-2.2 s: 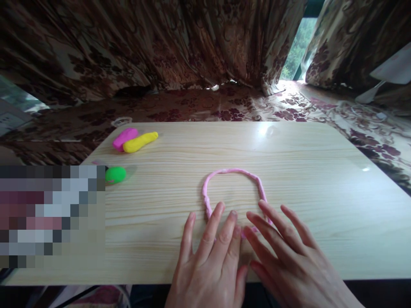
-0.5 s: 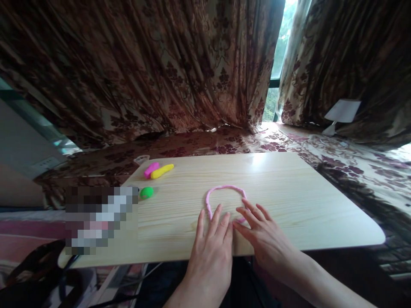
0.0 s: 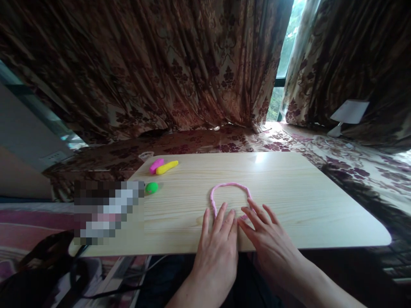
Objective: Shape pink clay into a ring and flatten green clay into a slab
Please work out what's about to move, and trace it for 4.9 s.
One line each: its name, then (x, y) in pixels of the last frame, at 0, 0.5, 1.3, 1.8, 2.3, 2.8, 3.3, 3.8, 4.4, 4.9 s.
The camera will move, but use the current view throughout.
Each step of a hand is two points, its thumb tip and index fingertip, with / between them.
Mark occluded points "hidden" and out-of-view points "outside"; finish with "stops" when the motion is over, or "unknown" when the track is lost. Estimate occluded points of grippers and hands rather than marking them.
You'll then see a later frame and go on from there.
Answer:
pink clay ring: (231, 201) (232, 205) (231, 204) (231, 207) (230, 209) (233, 208) (235, 186) (262, 175) (230, 188) (234, 188)
left hand: (235, 242)/(241, 222) (235, 240)/(241, 219) (237, 223)/(238, 225) (222, 228)/(229, 222) (218, 230)/(227, 226) (211, 195)/(211, 195) (213, 175)/(218, 175) (236, 164)/(236, 150) (232, 158)/(233, 173) (230, 162)/(230, 174)
right hand: (252, 244)/(238, 223) (252, 239)/(238, 220) (256, 222)/(246, 222) (254, 230)/(242, 225) (246, 237)/(237, 231) (254, 205)/(247, 203) (257, 165)/(249, 169) (246, 145)/(240, 151) (243, 165)/(243, 179) (242, 163)/(240, 177)

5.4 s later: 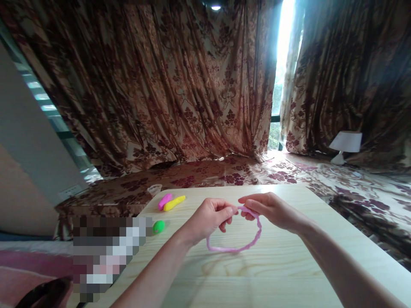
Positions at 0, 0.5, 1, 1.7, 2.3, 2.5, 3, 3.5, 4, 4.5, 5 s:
pink clay ring: (235, 230) (230, 230) (242, 228) (237, 231) (240, 228) (241, 227) (240, 226) (243, 223) (236, 227) (232, 226) (236, 234)
left hand: (238, 208)/(237, 218) (239, 204)/(237, 217) (238, 201)/(237, 215) (241, 209)/(244, 207) (237, 202)/(242, 202) (237, 202)/(241, 202) (233, 200)/(237, 198) (240, 204)/(244, 197) (240, 207)/(242, 213) (238, 200)/(238, 212) (231, 195)/(236, 207)
right hand: (246, 204)/(242, 214) (247, 207)/(239, 204) (247, 204)/(247, 216) (248, 206)/(247, 214) (245, 206)/(244, 213) (246, 206)/(246, 214) (247, 207)/(246, 215) (247, 210)/(243, 210) (246, 210)/(243, 214) (247, 209)/(243, 214) (248, 204)/(247, 219)

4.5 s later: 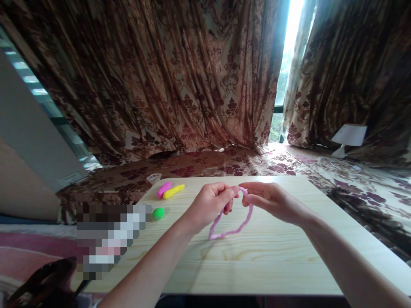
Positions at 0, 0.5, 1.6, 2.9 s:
pink clay ring: (231, 215) (236, 222) (247, 224) (291, 197)
left hand: (238, 188)/(238, 201) (230, 184)/(235, 196) (240, 193)/(241, 192) (273, 185)/(270, 181)
right hand: (246, 198)/(242, 203) (248, 193)/(246, 208) (248, 197)/(243, 202) (300, 192)/(299, 190)

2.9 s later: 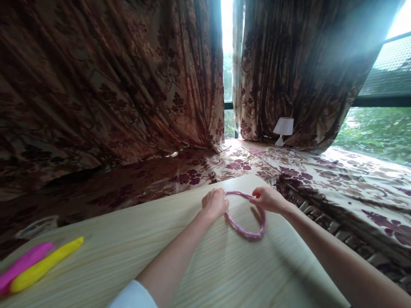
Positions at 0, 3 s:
pink clay ring: (245, 215) (236, 231)
left hand: (227, 197)/(224, 192) outside
right hand: (255, 197)/(254, 194) (204, 293)/(198, 282)

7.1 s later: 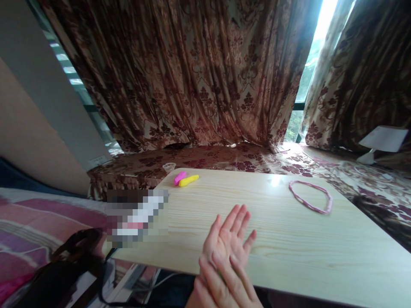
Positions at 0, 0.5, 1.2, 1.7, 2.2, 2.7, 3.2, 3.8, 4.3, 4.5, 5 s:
green clay lump: (235, 267) (240, 255) (261, 269) (259, 279) (265, 275) (262, 277) (261, 282) (259, 279) (258, 280) (256, 280) (255, 252)
left hand: (224, 219)/(244, 208) (233, 227)/(250, 218) (258, 272)/(258, 250) (265, 286)/(266, 268) (263, 283)/(264, 262) (263, 287)/(259, 264) (259, 288)/(257, 273) (261, 283)/(258, 271) (262, 281)/(264, 277) (259, 280)/(262, 289) (245, 262)/(256, 249)
right hand: (221, 277)/(198, 267) (236, 260)/(228, 227) (261, 285)/(254, 249) (259, 294)/(251, 264) (264, 295)/(256, 275) (270, 293)/(258, 268) (266, 291)/(265, 297) (270, 285)/(259, 272) (268, 288)/(265, 288) (266, 287)/(261, 281) (262, 254)/(259, 253)

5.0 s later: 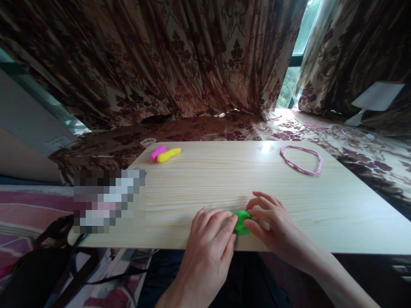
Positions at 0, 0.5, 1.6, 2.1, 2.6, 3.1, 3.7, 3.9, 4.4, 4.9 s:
green clay lump: (242, 222) (241, 218) (241, 219) (242, 218) (241, 218) (243, 217) (242, 217) (243, 217) (246, 213) (243, 212)
left hand: (231, 234)/(243, 220) (228, 230)/(239, 221) (225, 226)/(239, 219) (222, 226)/(235, 218) (226, 228)/(241, 219) (229, 223)/(242, 219) (226, 225)/(239, 220) (227, 225)/(239, 221) (230, 221)/(243, 220) (235, 219)/(238, 208)
right hand: (250, 223)/(246, 222) (256, 235)/(244, 221) (252, 231)/(245, 219) (258, 223)/(248, 221) (260, 218)/(248, 220) (260, 220)/(250, 222) (251, 220)/(247, 226) (260, 221)/(254, 223) (266, 218)/(252, 214) (264, 223)/(256, 218)

